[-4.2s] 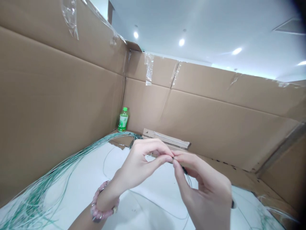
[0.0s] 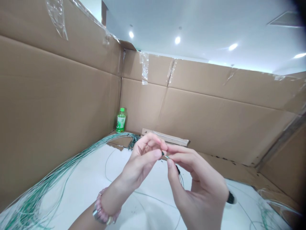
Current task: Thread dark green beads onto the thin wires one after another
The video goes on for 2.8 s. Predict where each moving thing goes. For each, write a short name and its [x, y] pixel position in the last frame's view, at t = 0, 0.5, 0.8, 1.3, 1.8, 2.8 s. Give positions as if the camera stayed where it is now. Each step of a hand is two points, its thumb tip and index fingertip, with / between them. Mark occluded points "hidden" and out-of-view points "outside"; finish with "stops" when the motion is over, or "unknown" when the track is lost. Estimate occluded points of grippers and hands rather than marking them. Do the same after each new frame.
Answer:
thin pale green wire with threaded beads: [181, 178] [183, 182] [183, 188] [183, 189] [182, 187] [180, 200]
small dark green bead: [163, 153] [164, 158] [164, 161] [167, 163] [165, 163] [160, 162]
left hand: [163, 152]/[160, 146] [164, 157]/[161, 147] [163, 162]/[164, 154] [164, 166]/[165, 161] [159, 165]/[164, 154] [158, 163]/[162, 156]
right hand: [170, 163]/[167, 163] [170, 167]/[168, 168] [169, 169]/[168, 175] [168, 170]/[168, 175] [168, 171]/[165, 172] [164, 166]/[161, 169]

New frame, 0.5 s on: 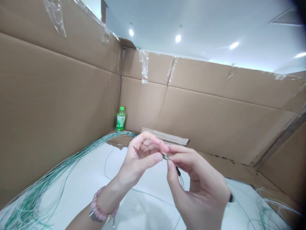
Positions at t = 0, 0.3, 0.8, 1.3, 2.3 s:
thin pale green wire with threaded beads: [182, 180] [182, 187] [182, 188] [181, 185] [178, 198]
left hand: [163, 155]/[160, 146] [162, 160]/[163, 152] [163, 164]/[164, 160] [158, 164]/[163, 152] [157, 161]/[162, 154]
right hand: [169, 165]/[167, 166] [168, 167]/[167, 173] [167, 168]/[167, 173] [167, 169]/[164, 170] [163, 164]/[160, 167]

